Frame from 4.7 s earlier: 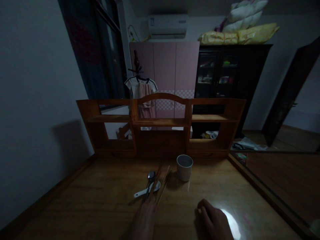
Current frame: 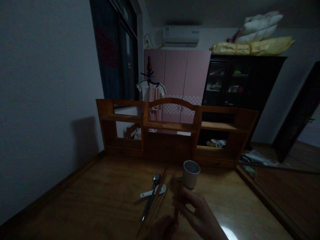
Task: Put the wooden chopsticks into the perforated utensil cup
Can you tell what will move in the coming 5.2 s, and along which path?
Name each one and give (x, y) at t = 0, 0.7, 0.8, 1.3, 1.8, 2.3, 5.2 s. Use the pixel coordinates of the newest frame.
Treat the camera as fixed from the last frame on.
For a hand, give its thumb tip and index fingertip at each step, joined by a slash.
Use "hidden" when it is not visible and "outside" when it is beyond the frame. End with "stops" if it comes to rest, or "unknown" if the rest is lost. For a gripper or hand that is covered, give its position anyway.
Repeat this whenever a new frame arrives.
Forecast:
light wooden chopstick pair: (178, 203) (178, 204) (179, 204) (179, 204) (202, 183) (194, 156) (191, 158)
left hand: (178, 220)/(178, 223) (179, 224)/(179, 226) (179, 224)/(179, 227) (180, 224)/(178, 230) unknown
right hand: (177, 204)/(179, 208) (179, 204)/(179, 206) (179, 204)/(179, 206) (178, 204)/(179, 206) (206, 182)/(203, 179) (195, 148)/(196, 149) unknown

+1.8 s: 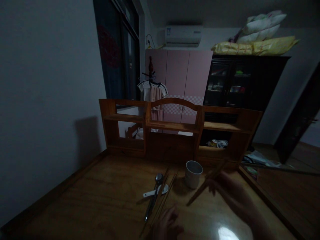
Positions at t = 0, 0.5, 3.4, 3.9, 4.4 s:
light wooden chopstick pair: (206, 183) (196, 156) (193, 158) stops
right hand: (210, 182)/(208, 179) (198, 148)/(199, 149) unknown

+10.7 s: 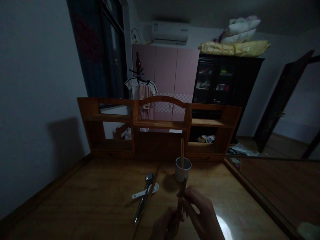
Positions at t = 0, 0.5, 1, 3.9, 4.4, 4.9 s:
light wooden chopstick pair: (180, 203) (179, 203) (179, 204) (186, 155) stops
left hand: (178, 216)/(182, 220) (174, 204)/(183, 221) (173, 209)/(171, 207) unknown
right hand: (183, 199)/(183, 205) (182, 198)/(182, 205) (182, 196)/(181, 201) (186, 150)/(187, 151) unknown

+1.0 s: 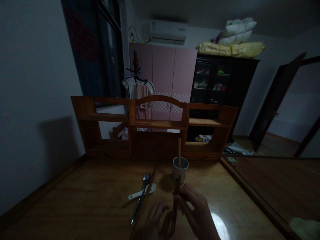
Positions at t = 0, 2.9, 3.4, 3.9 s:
light wooden chopstick pair: (175, 205) (183, 155) stops
right hand: (178, 196)/(177, 201) (184, 150)/(184, 151) unknown

